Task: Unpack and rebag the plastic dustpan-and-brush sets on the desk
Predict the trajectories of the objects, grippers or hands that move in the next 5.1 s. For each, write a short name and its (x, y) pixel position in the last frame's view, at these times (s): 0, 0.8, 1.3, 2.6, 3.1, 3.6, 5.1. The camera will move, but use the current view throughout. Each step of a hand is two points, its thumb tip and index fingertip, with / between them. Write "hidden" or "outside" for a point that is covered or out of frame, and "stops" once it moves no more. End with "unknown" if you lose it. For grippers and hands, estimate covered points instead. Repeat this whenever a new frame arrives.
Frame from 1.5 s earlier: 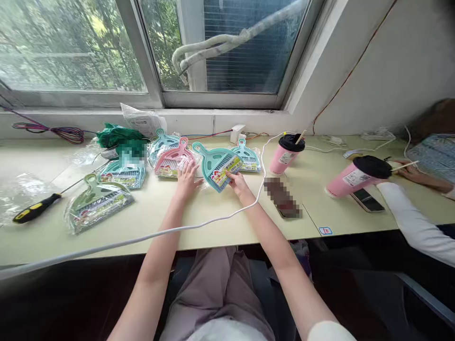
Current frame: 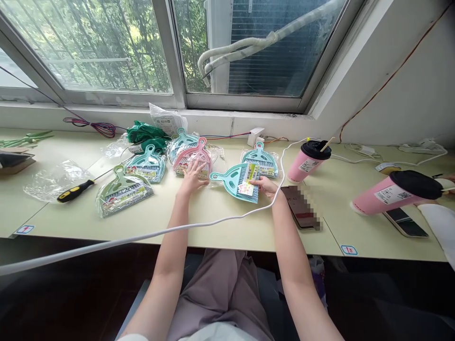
teal dustpan-and-brush set: (240, 181) (241, 182) hidden (235, 167) (240, 163) (235, 164) (241, 166)
clear plastic bag: (208, 159) (209, 160) (203, 145) (209, 135) (226, 144) (226, 143) (232, 154)
left hand: (206, 182)/(207, 164) (205, 172)/(207, 163) (194, 162)/(197, 156) (207, 165)/(203, 153) (222, 172)/(216, 154) (226, 175)/(222, 159) (238, 181)/(234, 167)

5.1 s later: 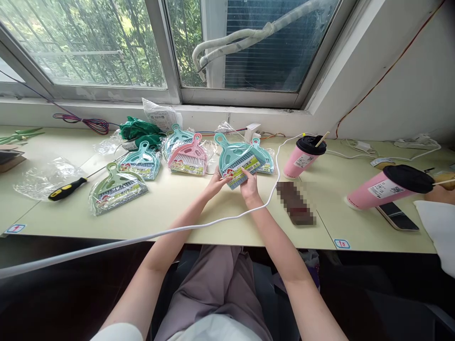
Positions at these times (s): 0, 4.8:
left hand: (233, 177)/(229, 163) (228, 165)/(234, 171)

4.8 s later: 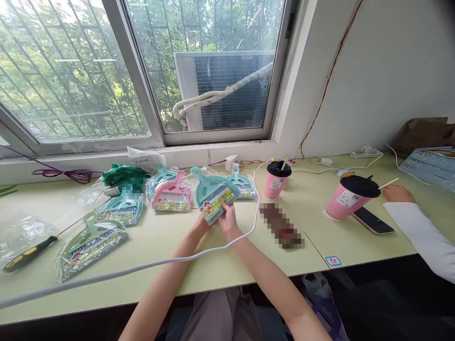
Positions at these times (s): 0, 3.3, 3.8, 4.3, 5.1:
teal dustpan-and-brush set: (214, 196) (182, 246) (184, 243) (202, 210) (217, 202)
clear plastic bag: hidden hidden hidden (191, 215) (207, 203)
right hand: (223, 200)/(224, 194) (195, 237)/(191, 225) (197, 234)/(192, 224) (212, 207)/(213, 200) (225, 200)/(228, 193)

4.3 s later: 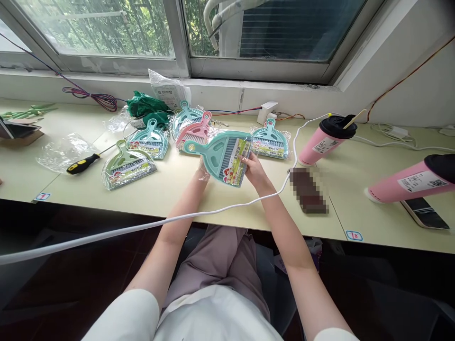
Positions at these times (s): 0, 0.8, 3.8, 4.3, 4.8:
teal dustpan-and-brush set: (226, 157) (242, 152) (236, 154) stops
clear plastic bag: (213, 160) (231, 151) (230, 156) (229, 156) (233, 157)
left hand: (214, 142)/(219, 145) (224, 146)/(226, 146) (226, 152)/(225, 147) unknown
right hand: (238, 156)/(239, 149) (252, 152)/(256, 145) unknown

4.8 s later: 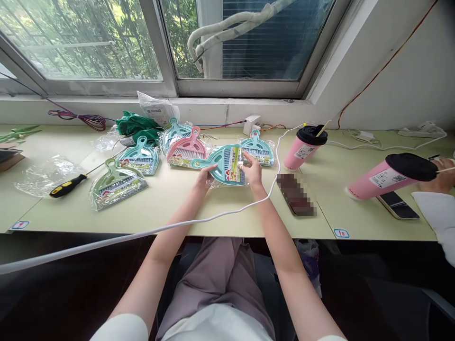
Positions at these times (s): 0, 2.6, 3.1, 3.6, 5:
teal dustpan-and-brush set: (226, 165) (229, 181) (228, 183) (229, 183) (235, 189)
clear plastic bag: (223, 168) (229, 184) (228, 183) (229, 183) (234, 189)
right hand: (237, 164)/(240, 151) (243, 164)/(242, 159) (242, 165)/(246, 166) (243, 164)/(249, 165) (249, 165)/(251, 159)

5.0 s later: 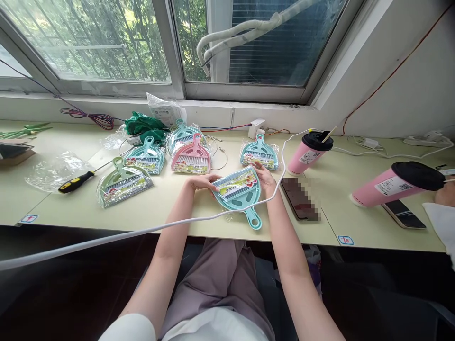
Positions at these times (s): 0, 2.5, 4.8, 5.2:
teal dustpan-and-brush set: (239, 191) (237, 156) (242, 162) (239, 159)
clear plastic bag: (238, 191) (237, 157) (241, 163) (239, 161)
left hand: (220, 193)/(229, 185) (220, 142)/(223, 146) (230, 165)/(225, 153) (227, 166)/(227, 163)
right hand: (253, 168)/(256, 162) (241, 165)/(255, 148) (260, 158)/(252, 153) (262, 157)/(250, 158)

